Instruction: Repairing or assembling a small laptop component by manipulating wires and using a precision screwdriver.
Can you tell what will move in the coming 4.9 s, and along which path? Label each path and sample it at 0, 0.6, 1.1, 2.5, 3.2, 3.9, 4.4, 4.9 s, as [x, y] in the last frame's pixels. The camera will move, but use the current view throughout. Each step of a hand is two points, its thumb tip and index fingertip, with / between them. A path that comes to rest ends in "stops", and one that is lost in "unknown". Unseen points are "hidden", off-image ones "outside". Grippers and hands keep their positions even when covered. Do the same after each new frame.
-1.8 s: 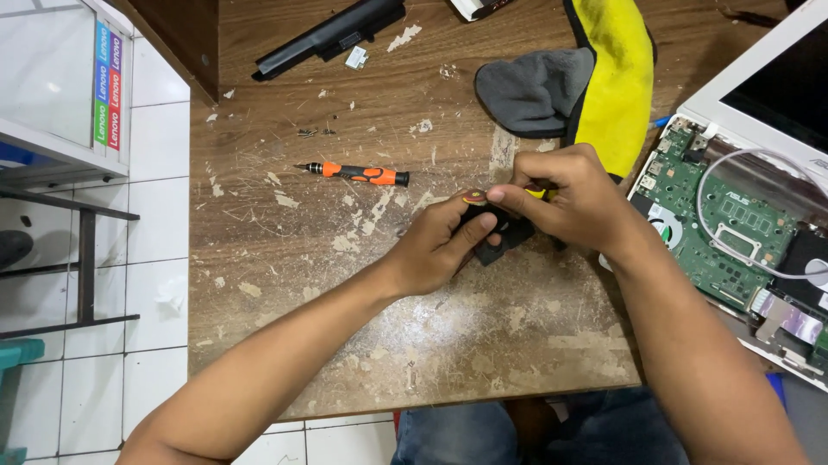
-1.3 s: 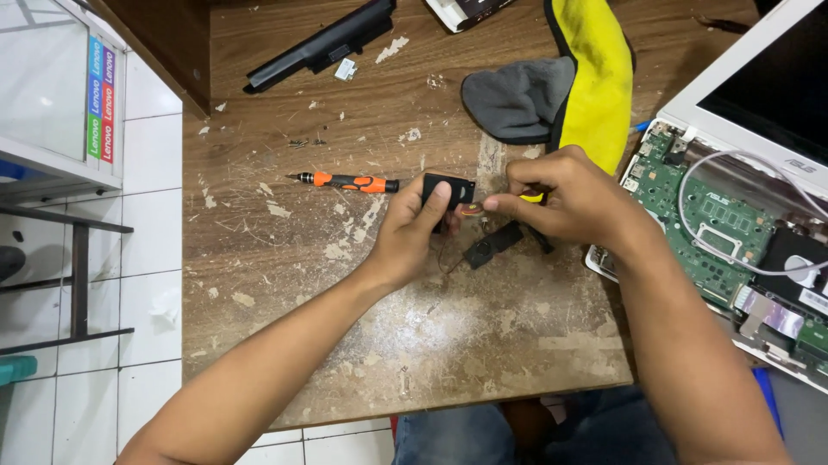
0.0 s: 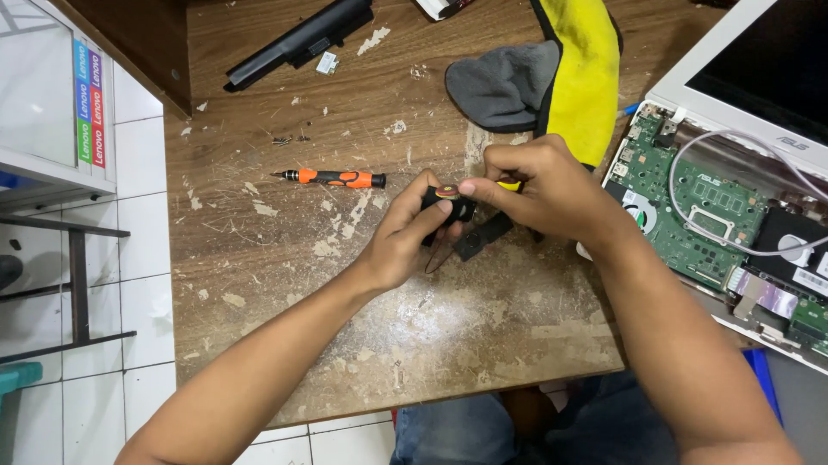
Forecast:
black L-shaped laptop speaker: [446, 205] [434, 192] [446, 195] [443, 193] [443, 190] [438, 184] [447, 191] [449, 191]
yellow-handled brush: [512, 186] [531, 175] [542, 172] [517, 188] [518, 179] [521, 176] [523, 188] [540, 177]
left hand: [446, 201]/[450, 208] [436, 189]/[447, 196] [460, 193]/[463, 203] [437, 173]/[459, 205] [430, 169]/[457, 199] [423, 167]/[455, 184] [436, 173]/[458, 199] [437, 178]/[458, 209]
right hand: [461, 183]/[504, 195] [483, 172]/[519, 185] [488, 165]/[495, 174] [466, 189]/[493, 199] [470, 180]/[494, 186] [474, 177]/[498, 187] [480, 188]/[503, 202] [499, 184]/[517, 190]

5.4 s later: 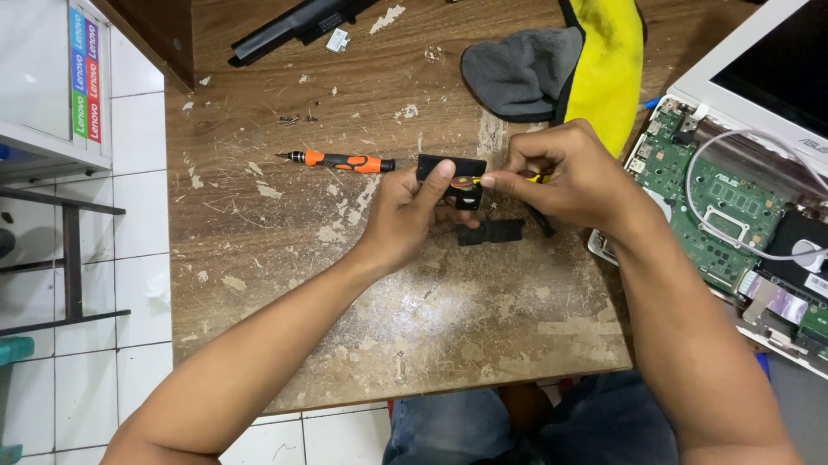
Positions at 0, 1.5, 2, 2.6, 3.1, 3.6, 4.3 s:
yellow-handled brush: [532, 178] [517, 179] [523, 160] [540, 168] [539, 164] [527, 181] [526, 174]
left hand: [448, 161]/[468, 193] [437, 156]/[477, 180] [438, 154]/[480, 175] [431, 155]/[473, 177] [419, 153]/[458, 176] [429, 157]/[467, 181] [425, 151]/[466, 175]
right hand: [488, 178]/[514, 187] [480, 177]/[509, 185] [496, 156]/[519, 169] [501, 167]/[531, 179] [497, 160]/[524, 174] [481, 173]/[504, 183] [478, 173]/[507, 180]

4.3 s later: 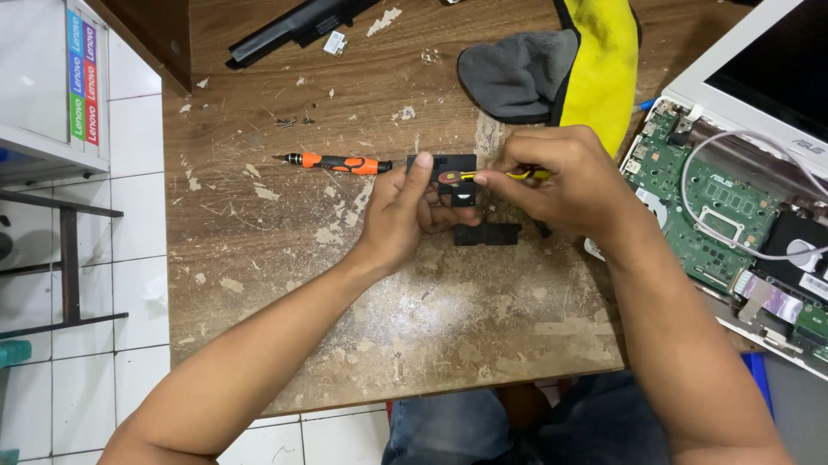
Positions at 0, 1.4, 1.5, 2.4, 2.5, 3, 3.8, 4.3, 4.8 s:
black L-shaped laptop speaker: [446, 173] [452, 176] [452, 175] [469, 196] [467, 200] [472, 200] [473, 199] [456, 197] [454, 189]
yellow-handled brush: [523, 174] [542, 165] [531, 172] [527, 172] [536, 167] [546, 164] [530, 160] [526, 177] [523, 178]
left hand: [421, 152]/[462, 176] [432, 163]/[466, 186] [433, 161]/[464, 183] [485, 227]/[486, 214] [491, 228]/[492, 219] [487, 227]/[497, 226] [488, 224]/[499, 230] [458, 186]/[475, 215] [451, 174]/[472, 204]
right hand: [475, 174]/[503, 181] [506, 166]/[527, 178] [488, 172]/[511, 181] [487, 175]/[511, 181] [497, 167]/[523, 175] [500, 167]/[537, 174] [485, 157]/[529, 164] [481, 177]/[529, 181] [476, 181]/[521, 182]

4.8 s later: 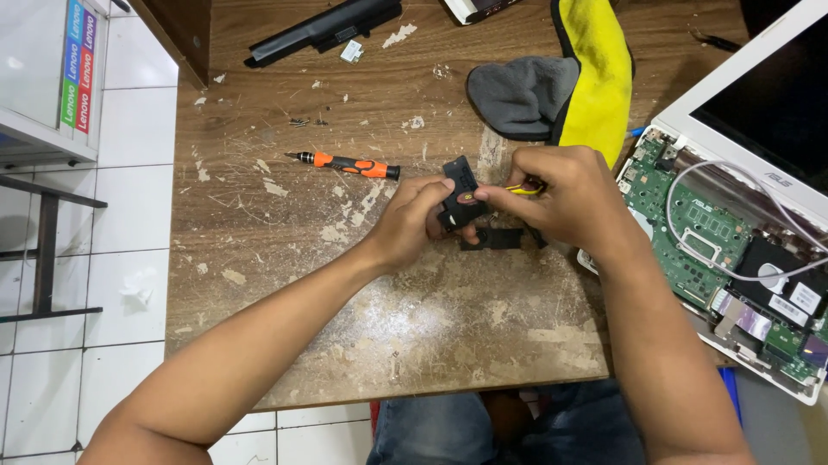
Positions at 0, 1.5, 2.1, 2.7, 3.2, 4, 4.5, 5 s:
black L-shaped laptop speaker: [461, 195] [473, 210] [478, 217] [472, 203] [473, 207] [474, 207] [464, 192] [480, 224]
yellow-handled brush: [525, 190] [549, 183] [541, 190] [556, 173] [543, 188] [537, 181] [558, 192] [531, 190]
left hand: [459, 181]/[477, 210] [496, 215]/[492, 238] [504, 228]/[505, 243] [488, 211]/[502, 203] [488, 215]/[484, 201] [486, 213]/[485, 197] [470, 186]/[468, 182] [492, 234]/[485, 217]
right hand: [481, 190]/[523, 194] [496, 179]/[534, 195] [488, 190]/[530, 202] [503, 163]/[537, 179] [493, 191]/[520, 200] [485, 171]/[516, 180] [509, 197]/[539, 203] [478, 193]/[505, 193]

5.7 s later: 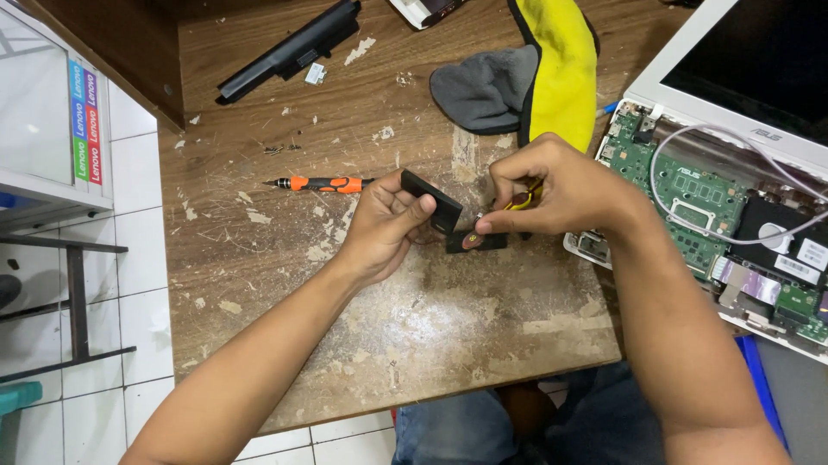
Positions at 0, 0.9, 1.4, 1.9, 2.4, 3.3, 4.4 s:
black L-shaped laptop speaker: [435, 201] [446, 212] [448, 217] [436, 195] [447, 211] [442, 207] [436, 205]
yellow-handled brush: [523, 199] [520, 182] [517, 171] [527, 177] [511, 170] stops
left hand: [439, 199]/[437, 192] [447, 214]/[446, 194] [452, 222]/[449, 197] [433, 191]/[432, 180] [445, 207]/[444, 193] [439, 203]/[440, 191] [438, 199]/[435, 174]
right hand: [474, 228]/[497, 219] [464, 200]/[494, 202] [459, 177]/[490, 180] [473, 195]/[504, 195] [453, 175]/[484, 174] [455, 169]/[486, 173] [452, 167]/[483, 171]

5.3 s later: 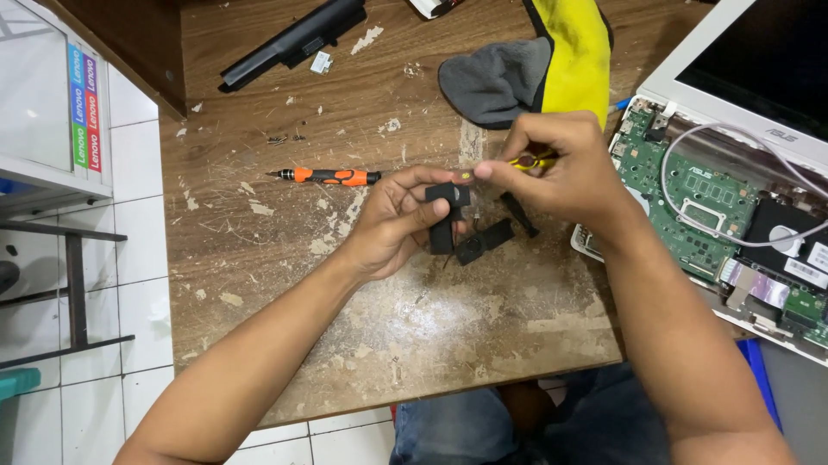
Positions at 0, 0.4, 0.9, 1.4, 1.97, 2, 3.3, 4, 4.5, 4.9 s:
black L-shaped laptop speaker: [445, 212] [456, 220] [466, 221] [458, 220] [448, 209] [449, 209] [432, 203] [433, 216] [438, 218] [446, 211]
yellow-handled brush: [530, 163] [528, 161] [522, 169] [512, 168] [524, 181] [523, 183] [514, 203] stops
narrow black plastic piece: [519, 214] [519, 214] [519, 214] [519, 214] [519, 214] [519, 214] [506, 223] [429, 198] [429, 197] [433, 191]
left hand: [448, 205]/[455, 180] [461, 215]/[456, 177] [469, 222]/[468, 190] [470, 214]/[468, 182] [460, 201]/[462, 175] [460, 201]/[462, 175] [411, 168]/[468, 159] [418, 180]/[464, 227] [417, 196]/[466, 182] [421, 191]/[466, 164]
right hand: [474, 171]/[502, 173] [482, 163]/[513, 174] [471, 179]/[513, 183] [480, 165]/[480, 156] [497, 167]/[496, 152] [498, 167]/[496, 152] [507, 238]/[496, 227] [443, 205]/[449, 193] [442, 189]/[450, 186] [450, 177]/[455, 178]

